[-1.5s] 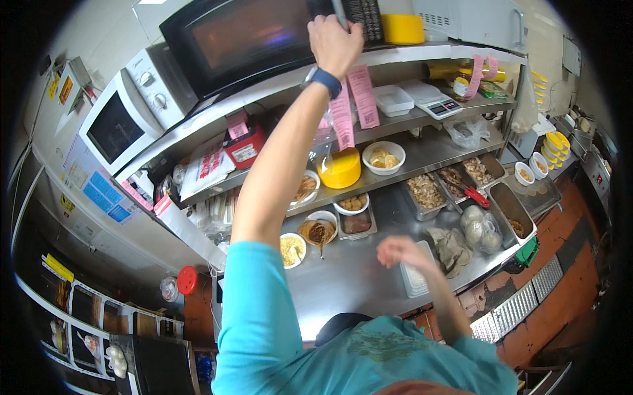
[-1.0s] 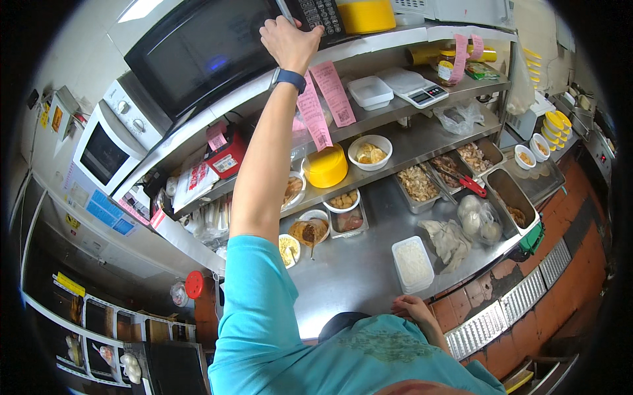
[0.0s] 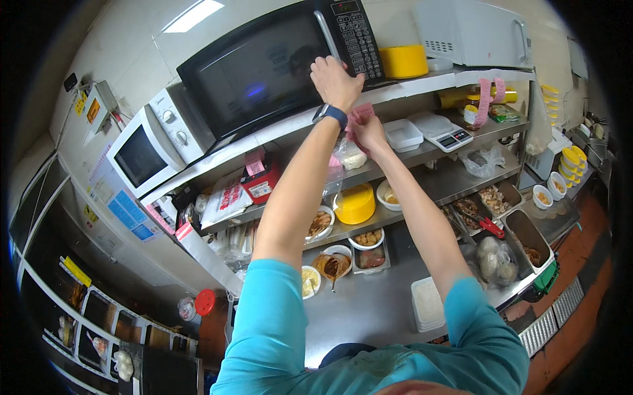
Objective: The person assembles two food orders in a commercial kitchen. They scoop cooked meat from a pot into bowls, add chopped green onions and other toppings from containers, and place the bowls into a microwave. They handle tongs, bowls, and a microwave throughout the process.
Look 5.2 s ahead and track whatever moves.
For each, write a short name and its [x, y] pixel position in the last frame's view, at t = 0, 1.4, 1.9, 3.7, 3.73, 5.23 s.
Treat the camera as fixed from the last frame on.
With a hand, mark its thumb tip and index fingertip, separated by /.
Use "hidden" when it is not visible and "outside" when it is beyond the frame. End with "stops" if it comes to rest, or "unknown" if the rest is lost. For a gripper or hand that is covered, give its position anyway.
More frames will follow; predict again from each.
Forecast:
long pink order ticket: [354, 123] [295, 69] [332, 69] hidden hidden hidden
white bowl of food: [542, 197] [542, 197] [542, 197] [539, 199] [539, 200] [460, 272]
left hand: [359, 75]/[343, 69] [294, 209]/[286, 203] [322, 336]/[319, 335] [463, 327]/[463, 329] [463, 328]/[463, 330] [449, 280]/[443, 276]
right hand: [345, 118]/[347, 128] [269, 20]/[273, 30] [284, 11]/[300, 19] [541, 209]/[535, 216] [540, 209]/[535, 215] [466, 249]/[466, 238]

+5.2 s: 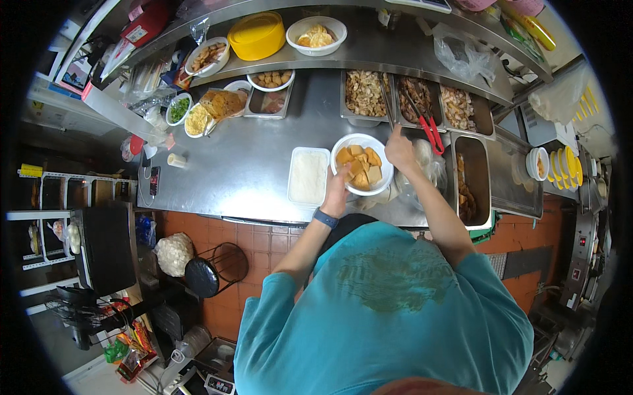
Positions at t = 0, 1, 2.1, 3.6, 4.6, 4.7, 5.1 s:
white bowl of food: [361, 165] [370, 148] [373, 146] [371, 146] [370, 147] [370, 151] [405, 194]
steel serving spoon: [387, 102] [398, 116] [407, 161] [389, 121] stops
red-handled steel tongs: [423, 120] [423, 120] [423, 120] [400, 111] [430, 143] [445, 132] [432, 112]
left hand: [347, 165]/[346, 156] [353, 142]/[352, 143] [347, 138]/[360, 138] [349, 144]/[361, 144] [345, 143]/[358, 140] [344, 147]/[356, 144] [368, 189]/[373, 187]
right hand: [393, 139]/[400, 127] [407, 135]/[409, 138] [432, 205]/[433, 190] [415, 128]/[426, 128] [446, 165]/[453, 159] [454, 149]/[463, 146] [431, 117]/[442, 121]

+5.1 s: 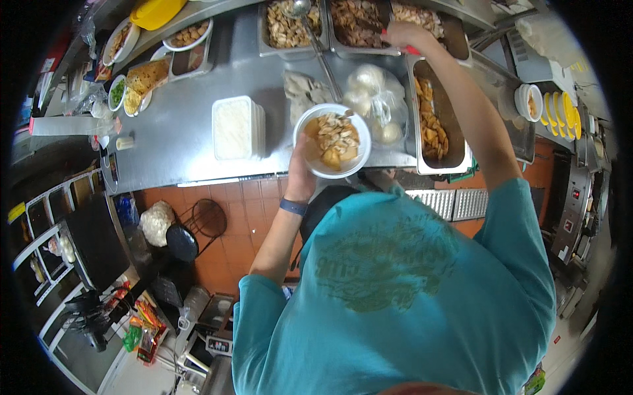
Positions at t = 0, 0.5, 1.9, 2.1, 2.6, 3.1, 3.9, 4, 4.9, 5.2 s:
white bowl of food: [332, 140] [381, 98] [380, 83] [381, 85] [384, 79] [386, 74] [390, 78] [389, 80] [392, 88] [359, 129]
red-handled steel tongs: [384, 34] [412, 41] [446, 41] [440, 37] [445, 40] [468, 59] [462, 111] [467, 113] stops
left hand: [301, 133]/[313, 128] [351, 97]/[364, 88] [347, 78]/[362, 72] [348, 78]/[364, 73] unknown
right hand: [383, 39]/[399, 43] [409, 40]/[420, 54] [441, 39]/[464, 58] [435, 36]/[450, 50] [440, 36]/[447, 50] [471, 59]/[472, 76] [488, 130]/[489, 122] [492, 134]/[493, 126] [491, 140]/[491, 143] [496, 150]/[495, 152]

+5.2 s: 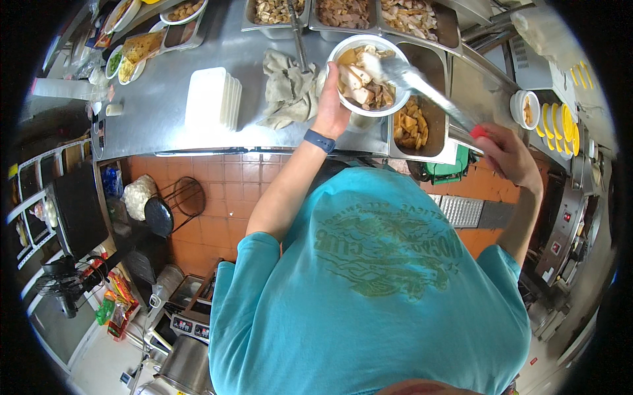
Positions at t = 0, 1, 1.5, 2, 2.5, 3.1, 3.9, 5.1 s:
white bowl of food: [329, 108] [213, 240] [237, 349] [261, 369] [260, 370] [261, 371] [263, 378] [261, 378]
red-handled steel tongs: [435, 97] [424, 76] hidden hidden hidden hidden hidden hidden
red-handled steel tongs: hidden hidden hidden [240, 382] [254, 380] [249, 385] [245, 389] outside
right hand: [474, 140]/[475, 143] [270, 108]/[262, 102] [207, 352]/[208, 349] [238, 387]/[235, 390] [249, 379]/[248, 380] [241, 384]/[237, 384] [236, 389]/[232, 387] outside/[217, 393]

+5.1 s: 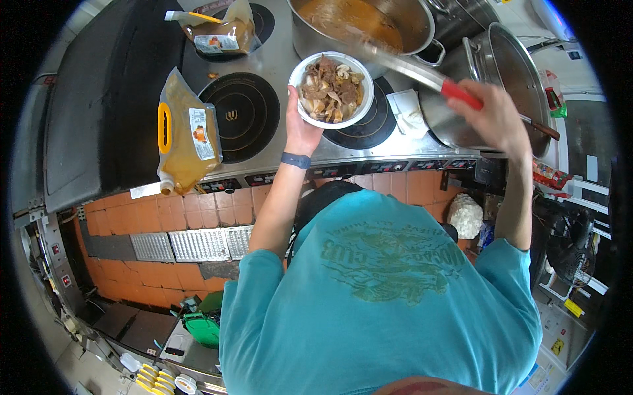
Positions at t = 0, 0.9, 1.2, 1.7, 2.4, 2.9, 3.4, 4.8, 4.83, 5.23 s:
white bowl of food: [331, 90] [333, 91] [336, 94] [333, 94] [334, 93] [339, 101] [346, 114] [430, 143] [435, 144] [449, 147]
red-handled steel tongs: [413, 71] [402, 29] [374, 23] [384, 25] [423, 96] [368, 41] [377, 45] [416, 63] stops
long ladle with wooden handle: [532, 123] [532, 123] [532, 123] [532, 123] [532, 123] [532, 123] [532, 123] [510, 109] [512, 111] [517, 109]
left hand: [288, 87]/[313, 77] [295, 86]/[314, 78] [297, 89]/[317, 81] [296, 89]/[315, 82] [295, 87]/[316, 80] [302, 94]/[323, 86] [311, 104]/[332, 98] [404, 139]/[410, 126] [409, 141]/[414, 128] [431, 150]/[430, 133]
right hand: [451, 100]/[457, 93] [423, 41]/[427, 38] [385, 30]/[402, 39] [400, 36]/[408, 45] [454, 118]/[461, 117] [381, 45]/[393, 48] [384, 48]/[398, 51] [535, 124]/[537, 119] [533, 124]/[534, 119] [545, 132]/[546, 123]

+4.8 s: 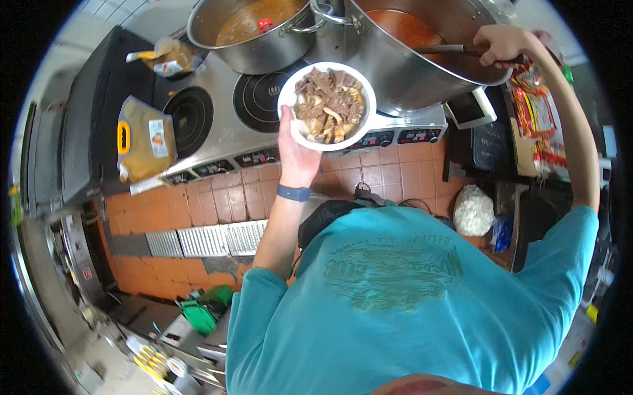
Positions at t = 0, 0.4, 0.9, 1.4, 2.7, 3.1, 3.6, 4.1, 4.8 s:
white bowl of food: [327, 106] [338, 104] [335, 92] [332, 85] [310, 87] [319, 99] [323, 90] [321, 91] [315, 97]
long ladle with wooden handle: [453, 48] [460, 45] [486, 44] [509, 61] [453, 32] [437, 35] [492, 38] [485, 93] [500, 86]
left hand: [280, 108]/[300, 95] [294, 109]/[311, 94] [291, 96]/[311, 81] [269, 86]/[302, 67] [253, 90]/[284, 70] [262, 101]/[292, 82] [268, 91]/[297, 74] [256, 89]/[293, 69] [255, 100]/[289, 79]
right hand: [487, 55]/[491, 50] [510, 60]/[511, 52] [574, 114]/[572, 97] [597, 162]/[600, 131] [532, 82]/[530, 62] [504, 51]/[496, 38] [576, 110]/[576, 91] [578, 195]/[587, 165] [587, 174]/[580, 154]

